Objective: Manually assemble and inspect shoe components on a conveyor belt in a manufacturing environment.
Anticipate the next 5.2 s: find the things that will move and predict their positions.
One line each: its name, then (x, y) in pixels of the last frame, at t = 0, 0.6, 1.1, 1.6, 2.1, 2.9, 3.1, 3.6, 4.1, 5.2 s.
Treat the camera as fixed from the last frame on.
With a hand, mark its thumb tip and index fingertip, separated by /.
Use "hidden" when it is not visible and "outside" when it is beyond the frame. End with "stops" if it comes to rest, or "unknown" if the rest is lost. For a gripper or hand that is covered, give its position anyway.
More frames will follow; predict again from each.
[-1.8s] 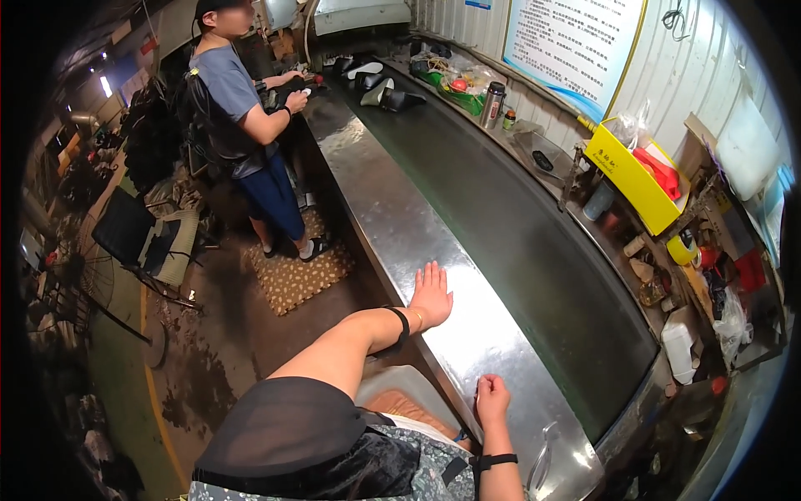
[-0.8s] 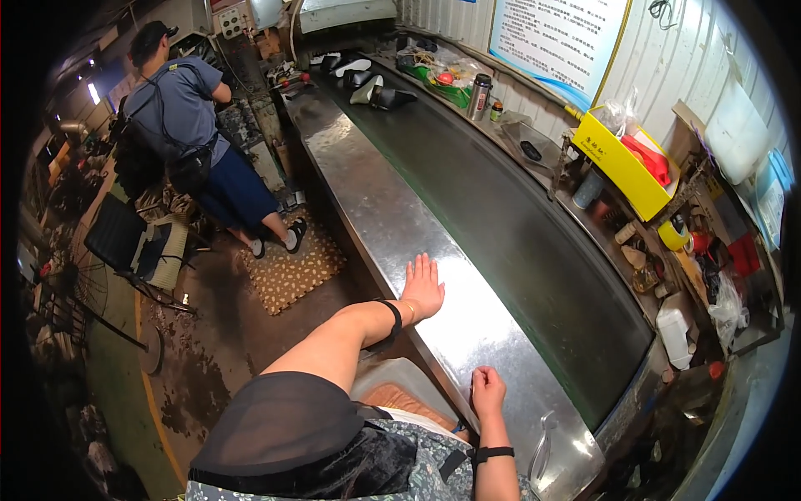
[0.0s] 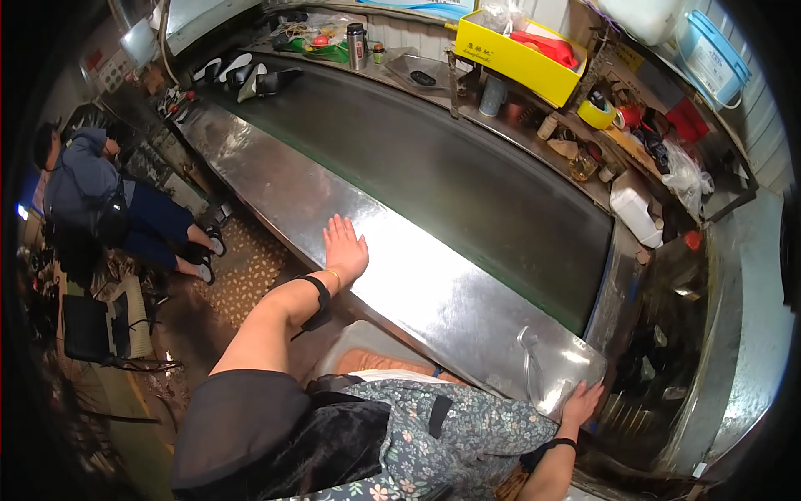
left hand: (362, 239)/(345, 219) (361, 237)/(345, 217) (362, 237)/(345, 217) (414, 266)/(416, 237) outside (398, 272)/(397, 247) (399, 274)/(401, 248) (398, 272)/(400, 248) (402, 275)/(404, 248) (397, 154)/(394, 145)

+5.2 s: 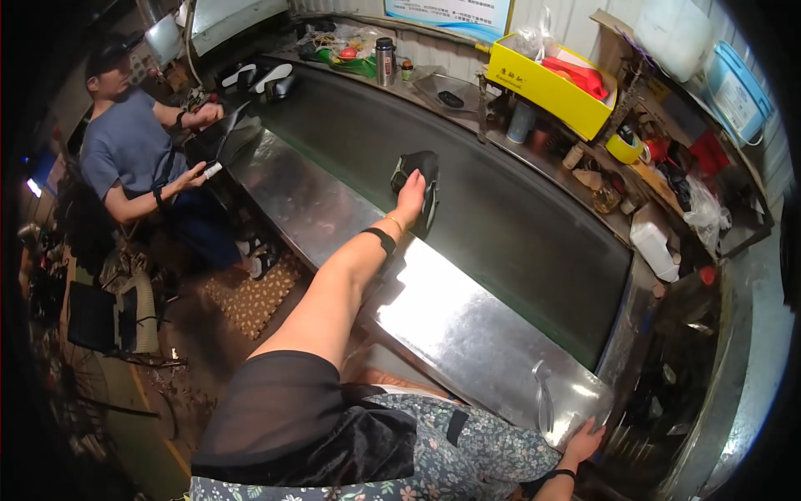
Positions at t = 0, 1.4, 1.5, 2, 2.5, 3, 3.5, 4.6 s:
black ankle boot with white insole: (421, 185) (431, 206) (431, 206) (431, 206) (431, 206) (431, 206) (468, 204) outside
left hand: (429, 182)/(426, 172) (411, 290)/(413, 264) (411, 289)/(413, 264) (411, 287)/(413, 261) (398, 249)/(390, 239) (432, 285)/(417, 257) (466, 227)/(432, 200) (549, 478)/(569, 465)
right hand: (594, 422)/(606, 428) (595, 422)/(605, 430) (595, 421)/(606, 430) (596, 423)/(606, 430) (594, 423)/(607, 429) (594, 425)/(605, 431) outside (552, 477)/(575, 472)

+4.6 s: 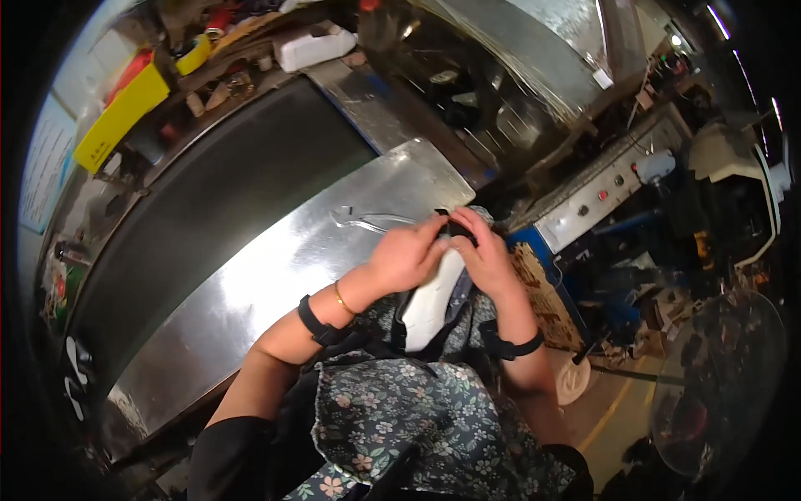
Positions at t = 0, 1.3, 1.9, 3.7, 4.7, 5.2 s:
black ankle boot with white insole: (433, 294) (376, 348) (427, 309) (423, 273) (403, 269) (489, 317)
left hand: (447, 247)/(445, 219) (492, 255)/(492, 233) (479, 222)/(489, 226) (459, 229)/(467, 219) (433, 279)/(419, 233) (439, 290)/(448, 263)
right hand: (451, 242)/(460, 213) (259, 309)/(252, 323) (431, 272)/(415, 274) (467, 220)/(451, 217) (428, 250)/(446, 210) (551, 303)/(532, 288)

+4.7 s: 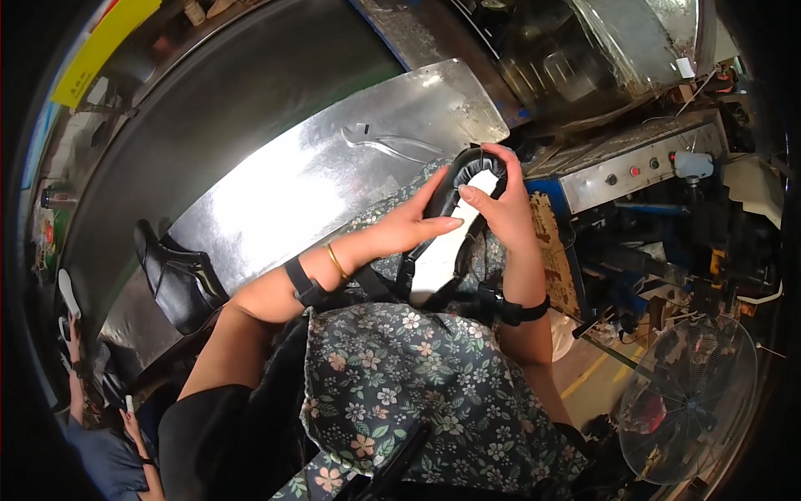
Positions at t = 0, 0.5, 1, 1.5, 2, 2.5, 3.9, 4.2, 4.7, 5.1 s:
black ankle boot with white insole: (448, 232) (511, 280) (546, 143) hidden hidden hidden hidden hidden hidden hidden
black ankle boot with white insole: (178, 281) (178, 281) (178, 281) (178, 281) (178, 281) (186, 280) (466, 257) (470, 255) (449, 234) (450, 230)
left hand: (458, 226)/(448, 168) (463, 239)/(476, 209) (437, 174)/(430, 142) (436, 172)/(428, 139) (426, 169)/(422, 136) (166, 241)/(138, 231) (487, 214)/(488, 178) (490, 211)/(490, 179) (442, 163)/(440, 174) (439, 203)/(429, 177)
right hand: (459, 193)/(485, 149) (573, 275)/(555, 252) (580, 155)/(596, 149) (508, 75)/(515, 67) (431, 212)/(425, 203) (420, 212)/(418, 208) (510, 231)/(472, 229) (498, 225)/(490, 230) (479, 219)/(478, 202) (463, 237)/(485, 212)

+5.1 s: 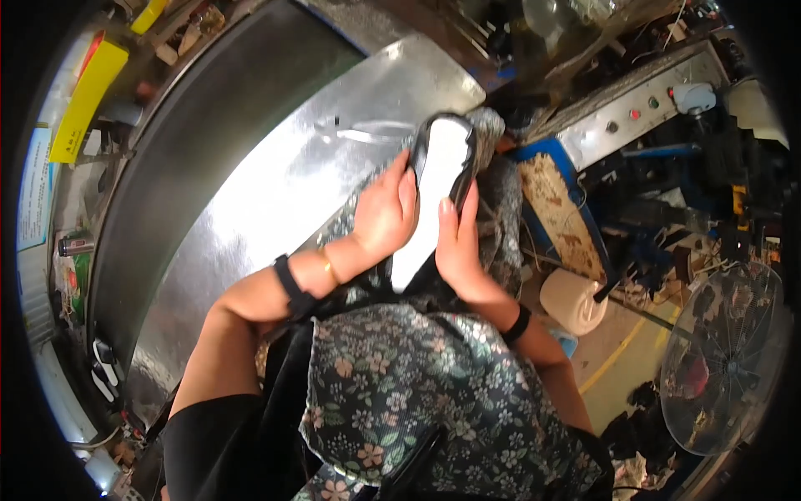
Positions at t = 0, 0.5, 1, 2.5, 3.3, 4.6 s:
black ankle boot with white insole: (433, 200) (443, 230) (439, 227) outside hidden hidden
left hand: (410, 173)/(400, 151) (473, 151)/(475, 142) (475, 157)/(479, 141) (383, 143)/(375, 120) (286, 206)/(264, 183) (259, 243)/(234, 226)
right hand: (443, 204)/(465, 175) (481, 137)/(460, 131) (485, 157)/(481, 138) (399, 18)/(409, 8) (444, 75)/(448, 56) (454, 73)/(461, 55)

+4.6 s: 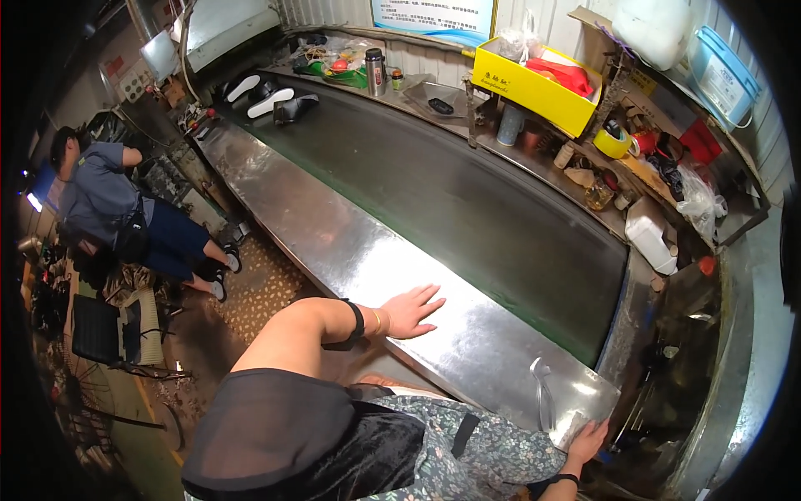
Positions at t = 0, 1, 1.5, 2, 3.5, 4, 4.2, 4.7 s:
black ankle boot with white insole: hidden hidden (452, 174) (452, 174) (452, 174) (443, 181) (447, 188) (608, 476)

